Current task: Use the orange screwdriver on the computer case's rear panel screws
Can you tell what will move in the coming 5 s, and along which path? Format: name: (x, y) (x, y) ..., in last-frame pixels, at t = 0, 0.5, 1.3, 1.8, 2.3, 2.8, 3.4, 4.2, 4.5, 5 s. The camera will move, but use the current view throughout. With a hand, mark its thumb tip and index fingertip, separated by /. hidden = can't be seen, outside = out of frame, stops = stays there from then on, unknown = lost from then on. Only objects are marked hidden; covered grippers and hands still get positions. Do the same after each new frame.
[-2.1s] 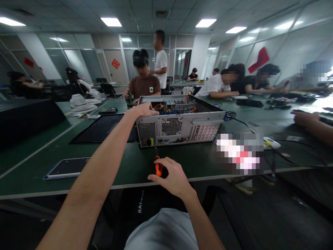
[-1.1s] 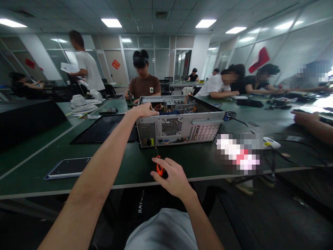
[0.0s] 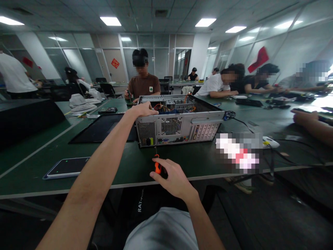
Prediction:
orange and black screwdriver: (157, 164) (158, 161) (157, 164) (157, 163) (161, 159) (160, 160) (160, 143) (160, 142) (162, 135) (162, 136)
right hand: (150, 174)/(152, 161) (155, 168)/(152, 165) (152, 173)/(153, 164) (152, 173)/(151, 166) (161, 164)/(158, 160) (157, 169)/(155, 162) (159, 154)/(157, 144) (158, 152)/(157, 142) (163, 141)/(163, 135) (164, 142)/(164, 137)

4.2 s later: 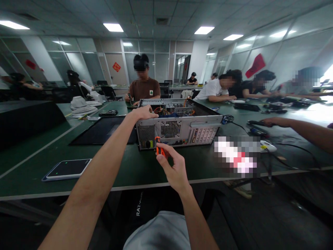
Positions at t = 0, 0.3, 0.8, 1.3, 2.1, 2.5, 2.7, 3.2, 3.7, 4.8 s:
orange and black screwdriver: (159, 145) (162, 138) (161, 139) (160, 138) (161, 135) (162, 141) (160, 140) (161, 139) (159, 140) (157, 140)
left hand: (158, 117)/(151, 112) (159, 117)/(151, 112) (159, 116)/(151, 112) (159, 117)/(151, 112) (161, 126)/(164, 117) (158, 124)/(166, 119) (158, 124)/(166, 118) (158, 125)/(165, 118) (158, 125)/(165, 119) (155, 125)/(163, 114)
right hand: (157, 155)/(156, 145) (162, 144)/(162, 138) (162, 145)/(163, 139) (161, 144)/(162, 138) (161, 142)/(162, 133) (162, 147)/(159, 139) (156, 146)/(161, 137) (162, 148)/(161, 139) (156, 149)/(154, 142) (153, 149)/(159, 142)

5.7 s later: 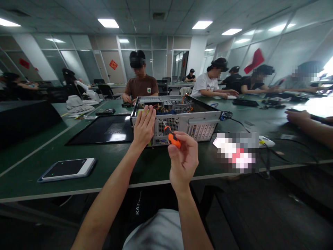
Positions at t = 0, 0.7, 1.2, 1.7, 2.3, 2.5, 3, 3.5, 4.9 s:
orange and black screwdriver: (171, 135) (193, 135) (188, 136) (187, 136) (194, 136) (195, 136) (186, 138) (136, 167) (133, 167)
left hand: (154, 121)/(157, 110) (141, 120)/(143, 113) (130, 118)/(131, 115) (128, 119)/(128, 117) (172, 145)/(170, 144) (172, 149)/(171, 148) (161, 141)/(155, 142) (140, 152)/(136, 153) (141, 145)/(150, 139)
right hand: (171, 145)/(176, 138) (205, 145)/(205, 138) (201, 146)/(202, 139) (199, 144)/(200, 138) (215, 144)/(210, 138) (216, 144)/(211, 138) (191, 146)/(194, 141) (132, 182)/(134, 173) (129, 179)/(126, 165)

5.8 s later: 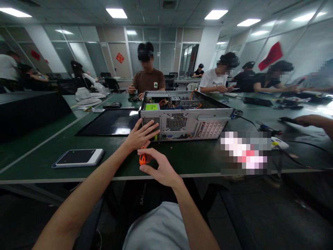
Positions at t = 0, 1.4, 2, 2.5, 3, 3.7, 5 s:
orange and black screwdriver: (143, 156) (144, 157) (143, 154) (143, 156) (166, 144) (184, 145) (193, 138)
left hand: (149, 138)/(160, 130) (149, 137)/(160, 131) (148, 136)/(160, 131) (148, 137)/(160, 131) (148, 140)/(160, 131) (139, 131)/(145, 130) (164, 131)/(163, 137)
right hand: (139, 168)/(136, 155) (137, 170)/(140, 159) (142, 160)/(137, 155) (138, 163)/(136, 154) (176, 145)/(169, 139) (196, 146)/(193, 142) (216, 142)/(209, 138)

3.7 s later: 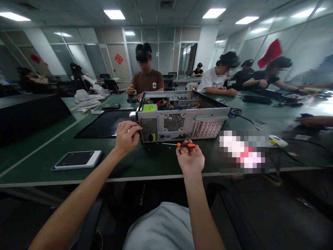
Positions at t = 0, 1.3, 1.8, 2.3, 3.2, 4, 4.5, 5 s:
orange and black screwdriver: (183, 145) (190, 138) (187, 139) (187, 140) (173, 139) (163, 140) (158, 136) (160, 134)
left hand: (137, 132)/(143, 131) (162, 131)/(161, 137) (160, 131)/(160, 135) (161, 133)/(161, 136) (155, 123)/(158, 121) (159, 117)/(161, 119) (140, 115)/(142, 116) (155, 110)/(159, 112)
right hand: (195, 146)/(192, 142) (212, 142)/(206, 138) (210, 144)/(204, 138) (210, 145)/(203, 138) (172, 145)/(173, 140) (157, 142)/(153, 137) (154, 145)/(154, 133) (157, 143)/(158, 128)

